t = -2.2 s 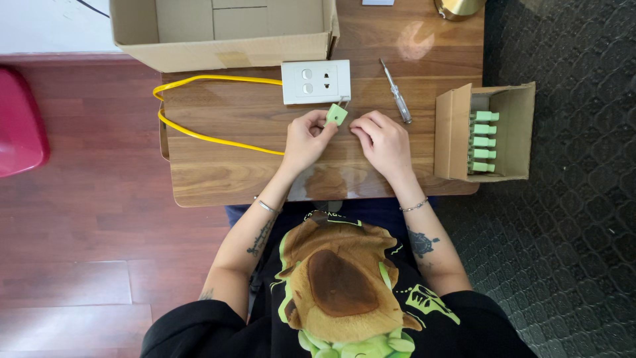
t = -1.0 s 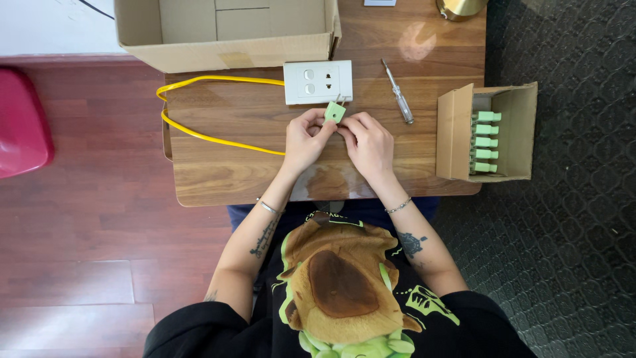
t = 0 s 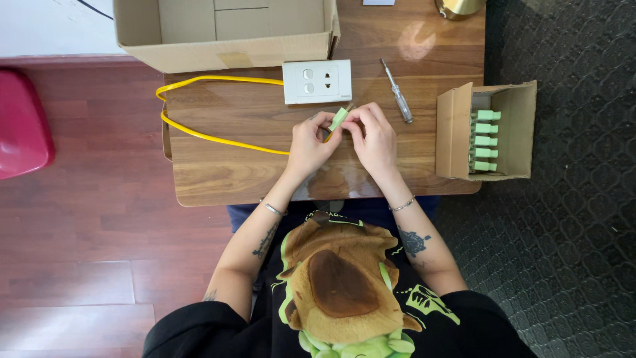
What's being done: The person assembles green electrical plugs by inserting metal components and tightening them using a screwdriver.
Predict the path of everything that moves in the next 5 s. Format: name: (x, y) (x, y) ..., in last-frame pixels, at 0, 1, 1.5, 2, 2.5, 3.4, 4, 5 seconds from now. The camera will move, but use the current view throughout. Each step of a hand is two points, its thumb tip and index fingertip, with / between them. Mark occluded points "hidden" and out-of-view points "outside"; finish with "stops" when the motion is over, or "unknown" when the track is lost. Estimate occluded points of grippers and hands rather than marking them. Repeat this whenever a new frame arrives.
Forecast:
clear-handled screwdriver: (397, 92) (395, 100) (368, 140) (366, 138) (367, 134) stops
right hand: (341, 120)/(348, 122) (400, 112)/(406, 110) (375, 147)/(376, 144) (369, 145)/(372, 142) (367, 140)/(373, 129) (380, 138)/(380, 121) (373, 140)/(374, 131) (369, 134)/(373, 127)

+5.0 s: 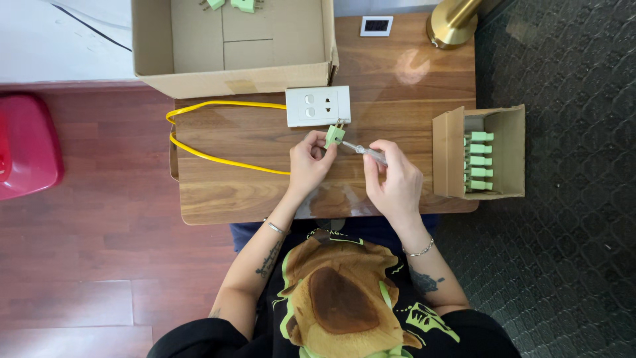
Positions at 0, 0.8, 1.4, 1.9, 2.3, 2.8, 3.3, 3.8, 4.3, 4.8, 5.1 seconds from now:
clear-handled screwdriver: (364, 151) (363, 152) (358, 155) (355, 152) (361, 149) (361, 149) (360, 153) (369, 146) (397, 117) (392, 117) (392, 117)
right hand: (367, 155)/(370, 149) (363, 153)/(372, 154) (358, 160)/(367, 160) (356, 158)/(366, 159) (366, 155)/(370, 154) (359, 153)/(371, 153) (360, 154)/(374, 160) (374, 147)/(377, 148) (395, 129)/(404, 128) (362, 140)/(363, 131) (343, 145)/(338, 136)

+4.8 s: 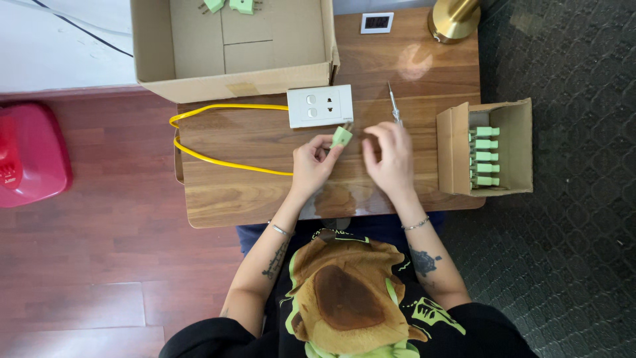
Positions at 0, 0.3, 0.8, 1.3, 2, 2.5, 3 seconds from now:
green electrical plug: (342, 137) (349, 137) (344, 114) (335, 95) stops
yellow cable: (178, 144) (177, 146) (176, 147) (177, 135) (178, 128) stops
left hand: (337, 148)/(338, 140) (346, 150)/(341, 147) (343, 156)/(344, 155) (316, 123)/(312, 109) (325, 119)/(309, 97) (322, 118)/(311, 98) (319, 114)/(308, 99)
right hand: (365, 140)/(366, 131) (346, 145)/(341, 137) (349, 115)/(340, 107) (328, 101)/(332, 92) (322, 105)/(331, 93) stops

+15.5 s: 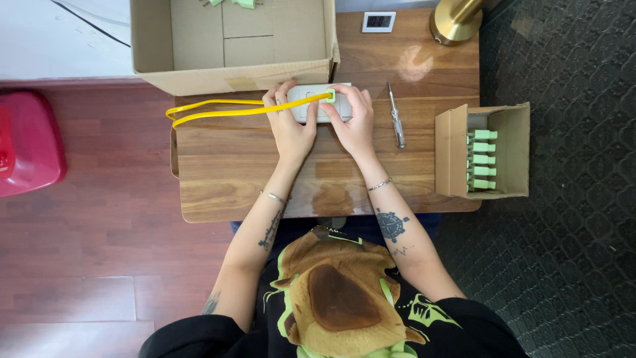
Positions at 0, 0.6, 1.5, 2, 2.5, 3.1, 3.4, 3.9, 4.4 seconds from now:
green electrical plug: (330, 95) (330, 96) (330, 98) (329, 99) (331, 99) (333, 101) (337, 111) (346, 144) (346, 149)
left hand: (315, 102)/(295, 83) (293, 101)/(297, 103) (324, 116)/(309, 89) (326, 115)/(311, 88) (325, 116)/(311, 89) (327, 118)/(312, 90) (325, 123)/(317, 103) (340, 167)/(346, 161) (347, 156)/(343, 143)
right hand: (321, 103)/(330, 89) (321, 103)/(330, 89) (321, 106)/(327, 86) (321, 107)/(327, 89) (321, 107)/(327, 89) (321, 110)/(330, 90) (331, 120)/(336, 99) (340, 153)/(347, 134) (363, 150)/(365, 137)

